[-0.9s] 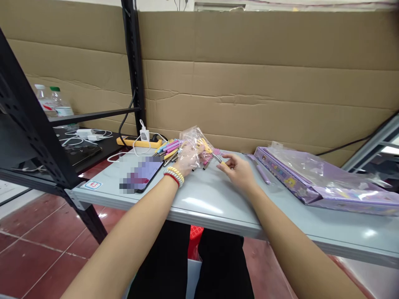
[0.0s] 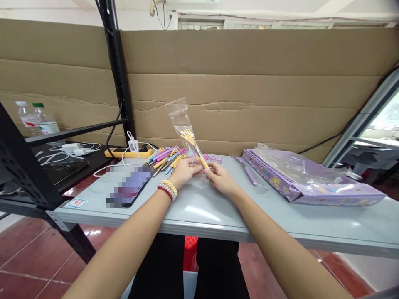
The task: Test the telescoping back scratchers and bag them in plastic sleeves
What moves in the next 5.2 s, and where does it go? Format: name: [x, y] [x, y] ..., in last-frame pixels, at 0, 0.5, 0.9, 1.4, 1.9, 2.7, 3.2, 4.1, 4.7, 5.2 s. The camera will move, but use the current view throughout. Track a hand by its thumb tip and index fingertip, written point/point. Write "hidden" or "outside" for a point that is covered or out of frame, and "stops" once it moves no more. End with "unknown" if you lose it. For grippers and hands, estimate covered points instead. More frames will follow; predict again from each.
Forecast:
yellow telescoping back scratcher: [197, 151] [192, 158] [188, 159] [190, 159] [193, 161] [180, 153] [187, 154] [197, 154] [200, 156] [205, 160]
clear plastic sleeve: [184, 131] [176, 143] [178, 153] [186, 155] [192, 157] [177, 149] [185, 148] [195, 147] [200, 151] [205, 156]
left hand: [206, 165]/[203, 162] [196, 153]/[192, 154] [188, 150]/[185, 153] [197, 155]/[193, 160] [203, 160]/[198, 164] [193, 154]/[187, 153] [200, 159]/[193, 156] [210, 166]/[204, 162] [211, 184]/[207, 173] [211, 183]/[207, 174]
right hand: [203, 169]/[201, 167] [200, 174]/[201, 178] [205, 181]/[198, 172] [199, 183]/[200, 180] [197, 186]/[200, 174] [200, 182]/[198, 174] [201, 193]/[200, 181] [203, 174]/[204, 177] [203, 178]/[207, 179] [201, 177]/[208, 182]

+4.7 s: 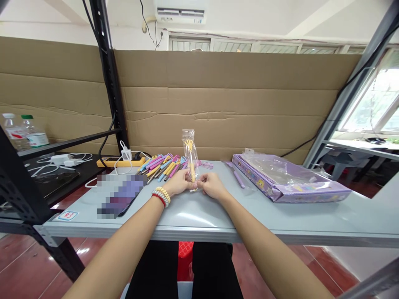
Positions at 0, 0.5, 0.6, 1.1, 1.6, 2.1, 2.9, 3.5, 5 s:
yellow telescoping back scratcher: [191, 163] [196, 167] [197, 162] [198, 163] [198, 162] [195, 158] [167, 147] [184, 148] [206, 178]
clear plastic sleeve: [191, 159] [196, 163] [198, 158] [200, 159] [199, 158] [196, 152] [165, 141] [187, 143] [210, 173]
left hand: [201, 189]/[198, 179] [202, 188]/[198, 180] [202, 188]/[199, 180] [202, 187]/[198, 182] [201, 184]/[198, 179] [198, 179]/[195, 172] [177, 166]/[174, 161] [177, 168]/[179, 162] [184, 185]/[193, 175]
right hand: [195, 183]/[198, 185] [193, 183]/[199, 187] [192, 184]/[200, 187] [193, 177]/[203, 185] [194, 174]/[203, 186] [194, 175]/[199, 186] [202, 176]/[206, 183] [202, 179]/[206, 184] [226, 161]/[224, 167]

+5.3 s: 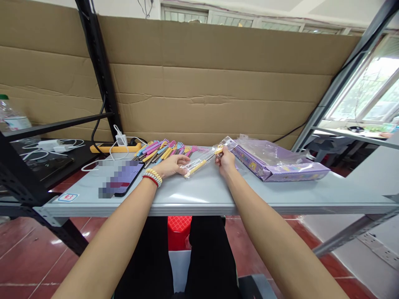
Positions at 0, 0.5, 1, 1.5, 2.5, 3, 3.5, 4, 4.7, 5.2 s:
yellow telescoping back scratcher: [204, 162] [204, 163] [202, 160] [191, 149] [177, 145] [180, 148] [180, 149] [179, 148] stops
clear plastic sleeve: [207, 158] [207, 158] [206, 155] [197, 147] [185, 142] [187, 146] [187, 146] [185, 146] [180, 147] [181, 147]
small purple label card: hidden hidden hidden hidden hidden hidden hidden [221, 141] [207, 144] [209, 147]
left hand: [188, 175]/[191, 162] [193, 176]/[194, 168] [193, 163]/[187, 163] [172, 144]/[170, 148] [152, 145]/[153, 146] [154, 146]/[156, 147] [154, 145]/[156, 147] [152, 145]/[154, 146] [152, 141]/[153, 145] [151, 140]/[153, 144]
right hand: [224, 143]/[221, 151] [222, 143]/[219, 151] [224, 145]/[220, 150] [213, 148]/[210, 152] unknown

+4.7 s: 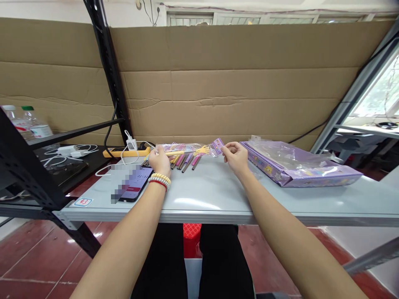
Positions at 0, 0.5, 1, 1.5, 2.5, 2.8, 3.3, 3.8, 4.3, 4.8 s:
small purple label card: [218, 147] [220, 150] [221, 148] [224, 145] [225, 149] [227, 150] [227, 152] [227, 154] [229, 158] [225, 156]
right hand: [221, 148]/[224, 149] [220, 155]/[223, 157] [221, 150]/[228, 152] [225, 149]/[229, 149] [226, 153]/[229, 146] [226, 154]/[228, 148] [226, 157]/[229, 146] [226, 155]/[230, 146] [225, 158]/[227, 150] [225, 151]/[226, 150]

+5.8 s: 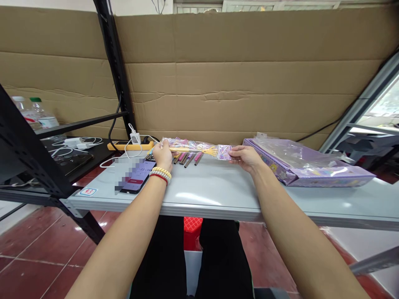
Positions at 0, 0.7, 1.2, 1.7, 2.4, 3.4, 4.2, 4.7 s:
yellow telescoping back scratcher: [193, 150] [192, 153] [198, 152] [206, 149] [215, 149] [220, 154] [212, 150] [228, 143]
clear plastic sleeve: [198, 149] [196, 151] [203, 150] [209, 149] [221, 145] [224, 149] [212, 147] [228, 141]
small purple label card: [224, 153] [221, 157] [231, 152] [236, 149] [252, 139] [247, 129] [220, 125] [241, 123]
left hand: [167, 138]/[169, 143] [168, 138]/[169, 144] [176, 143]/[177, 149] [185, 145]/[185, 151] [193, 145]/[192, 156] [206, 178]/[205, 167] [213, 166]/[205, 166] [199, 157]/[194, 158]
right hand: [226, 153]/[232, 151] [221, 153]/[218, 149] [228, 151]/[229, 145] [236, 147]/[240, 145] [214, 147]/[214, 152] [220, 149]/[222, 153] [204, 167]/[204, 157] [216, 158]/[221, 150]

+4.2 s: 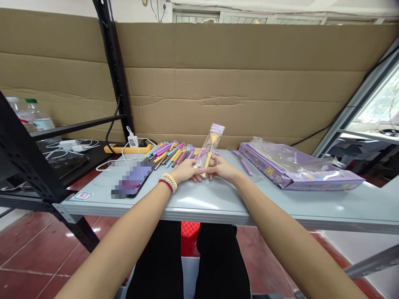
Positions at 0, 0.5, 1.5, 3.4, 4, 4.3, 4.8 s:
yellow telescoping back scratcher: [210, 154] [225, 147] [211, 152] [243, 158] [247, 162] stops
clear plastic sleeve: [210, 150] [226, 145] [209, 151] [242, 156] [246, 160] stops
small purple label card: [218, 130] [238, 128] [201, 135] [235, 145] stops
left hand: [211, 170]/[203, 169] [197, 160]/[192, 161] [190, 163]/[190, 164] [191, 165]/[192, 167] [182, 162]/[182, 161] [185, 164]/[184, 164] [187, 165]/[185, 165]
right hand: [202, 171]/[202, 161] [214, 161]/[218, 154] [216, 163]/[214, 155] [241, 159]/[244, 160] [222, 166]/[219, 166] [218, 169]/[216, 171] [218, 170]/[216, 171]

